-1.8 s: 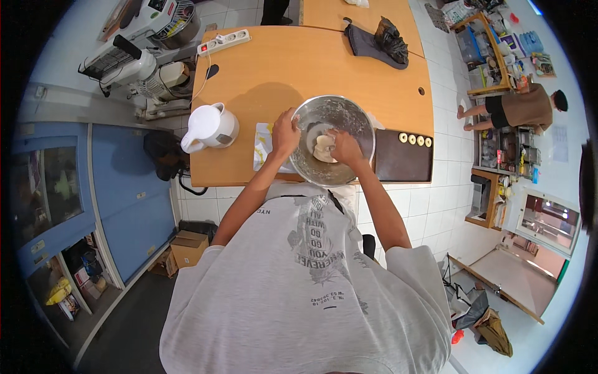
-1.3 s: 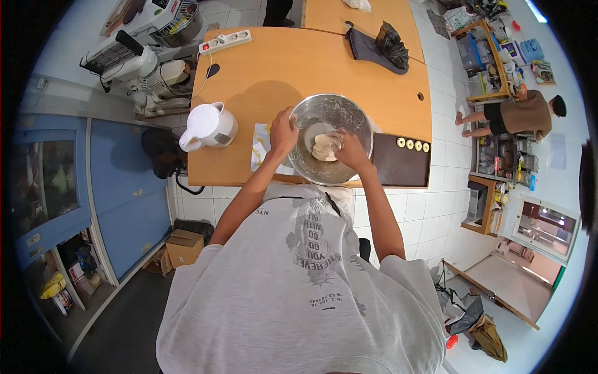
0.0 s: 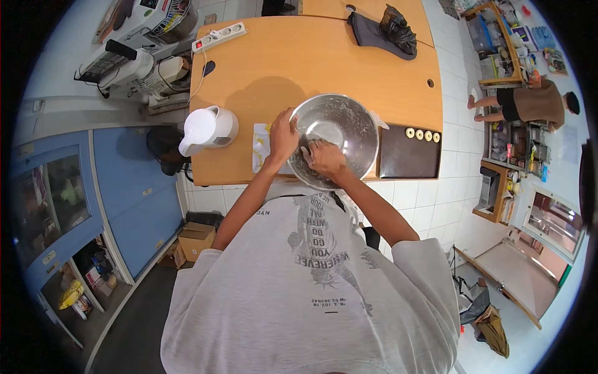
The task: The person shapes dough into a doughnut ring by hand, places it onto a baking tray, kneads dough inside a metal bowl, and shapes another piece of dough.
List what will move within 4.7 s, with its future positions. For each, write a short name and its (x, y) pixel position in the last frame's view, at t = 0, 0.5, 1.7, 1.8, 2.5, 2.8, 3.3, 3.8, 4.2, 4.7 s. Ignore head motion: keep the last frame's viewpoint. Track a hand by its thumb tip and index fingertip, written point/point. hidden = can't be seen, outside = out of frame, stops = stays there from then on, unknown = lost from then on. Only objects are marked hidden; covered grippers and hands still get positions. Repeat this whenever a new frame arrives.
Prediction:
large lump of dough: (320, 159) (322, 141) (329, 156) (330, 157) (329, 159) (328, 158) (325, 154) (326, 154) (328, 161) (323, 169)
right hand: (303, 151)/(312, 148) (327, 120)/(329, 131) (323, 130)/(326, 129) (324, 132)/(327, 128) (315, 149)/(323, 143) (314, 155)/(321, 148) (316, 138)/(323, 137) (332, 148)/(330, 139) (332, 141)/(336, 140) (309, 160)/(318, 157)

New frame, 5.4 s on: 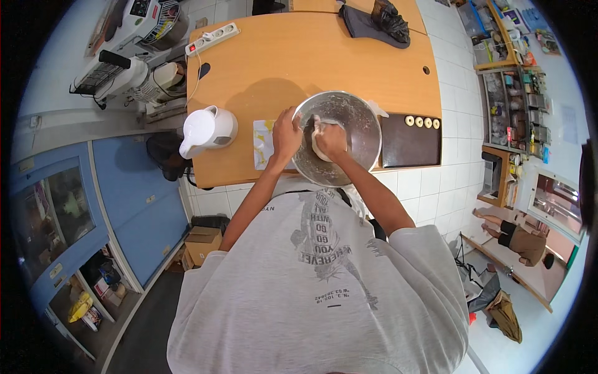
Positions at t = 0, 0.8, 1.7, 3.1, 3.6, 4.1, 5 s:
large lump of dough: (322, 146) (336, 150) (338, 149) (327, 145) (331, 148) (330, 154) (333, 153)
right hand: (316, 124)/(320, 132) (324, 136)/(331, 134) (340, 122)/(341, 120) (330, 118)/(334, 129) (338, 145)/(337, 132) (315, 134)/(321, 133) (337, 135)/(338, 133)

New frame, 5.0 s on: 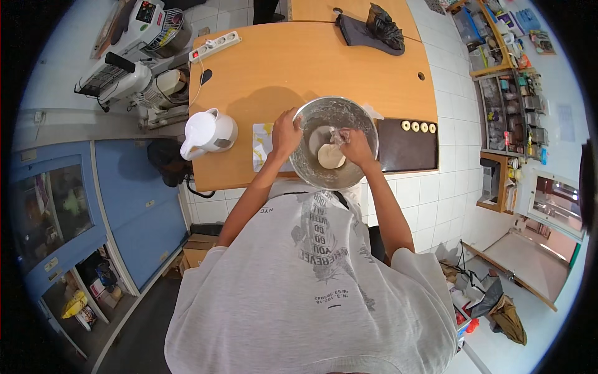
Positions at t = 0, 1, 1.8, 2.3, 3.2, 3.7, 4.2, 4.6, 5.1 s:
right hand: (334, 138)/(335, 137) (308, 151)/(317, 154) (331, 144)/(333, 131) (318, 134)/(325, 136) (330, 149)/(330, 136) (312, 140)/(319, 140) (309, 141)/(315, 146) (326, 125)/(329, 134) (325, 148)/(329, 149)

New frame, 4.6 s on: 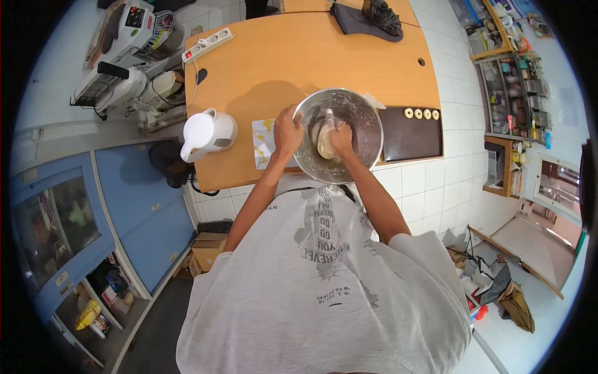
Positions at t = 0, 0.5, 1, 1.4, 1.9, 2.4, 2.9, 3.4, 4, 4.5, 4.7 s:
large lump of dough: (327, 142) (329, 155) (324, 147) (329, 144) (329, 152) (324, 138) (321, 141) (323, 142) (327, 141) (325, 134) (326, 139)
left hand: (298, 114)/(297, 108) (297, 114)/(295, 107) (298, 114)/(296, 107) (298, 113)/(297, 107) (296, 114)/(295, 107) (333, 142)/(327, 108) (323, 150)/(321, 134) (322, 149)/(319, 143) (332, 149)/(330, 144) (327, 142)/(323, 137) (327, 144)/(323, 138)
right hand: (324, 117)/(328, 125) (325, 141)/(330, 141) (309, 129)/(320, 136) (331, 121)/(326, 125) (338, 150)/(332, 135) (328, 138)/(329, 131) (327, 146)/(329, 131) (330, 148)/(327, 135) (338, 137)/(338, 129) (342, 137)/(344, 123) (331, 142)/(331, 131)

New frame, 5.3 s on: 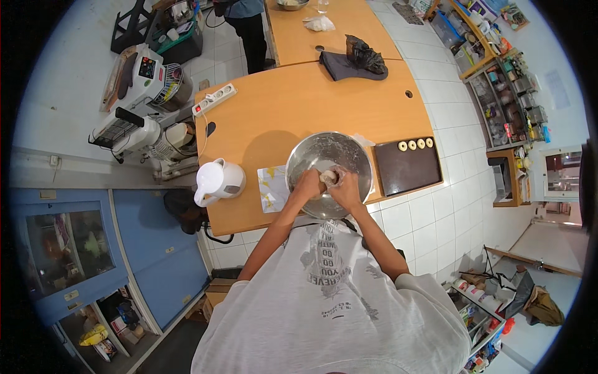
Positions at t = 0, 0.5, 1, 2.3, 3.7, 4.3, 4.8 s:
small piece of dough: hidden hidden hidden hidden (340, 182) (353, 160) (344, 170)
left hand: (324, 183)/(320, 181) (324, 191)/(321, 186) (332, 198)/(323, 179) (331, 184)/(325, 166) (331, 186)/(328, 173) (339, 189)/(321, 167) (327, 169)/(330, 159)
right hand: (328, 181)/(329, 172) (329, 186)/(329, 172) (327, 187)/(325, 173) (338, 171)/(333, 161) (341, 187)/(338, 179) (352, 171)/(351, 153) (343, 175)/(344, 162)

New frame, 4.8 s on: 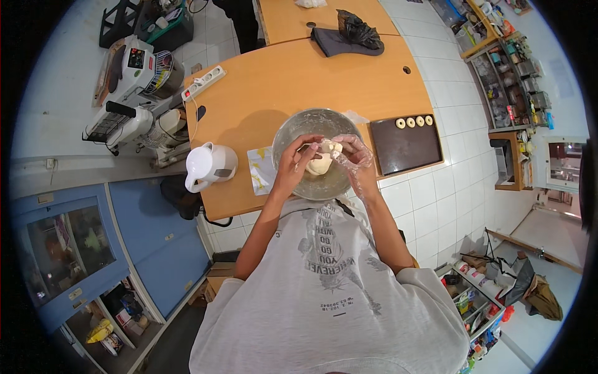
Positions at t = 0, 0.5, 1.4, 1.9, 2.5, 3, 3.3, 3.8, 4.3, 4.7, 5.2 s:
small piece of dough: (335, 149) (331, 149) (322, 160) (320, 170) (323, 161) (321, 154) (321, 153) (326, 152) (323, 159) (326, 157) (315, 157)
left hand: (316, 148)/(320, 138) (319, 152)/(321, 139) (308, 158)/(310, 152) (308, 167)/(311, 164) (327, 170)/(321, 150) (327, 164)/(317, 144) (327, 163)/(318, 146) (327, 156)/(322, 142) (329, 166)/(324, 150) (325, 165)/(317, 145) (316, 169)/(307, 150)
right hand: (334, 154)/(334, 140) (335, 160)/(339, 146) (336, 168)/(329, 147) (334, 173)/(326, 162) (332, 160)/(330, 154) (331, 162)/(327, 143) (333, 161)/(328, 147) (338, 158)/(336, 140) (341, 165)/(336, 153) (337, 165)/(334, 150) (332, 167)/(324, 155)

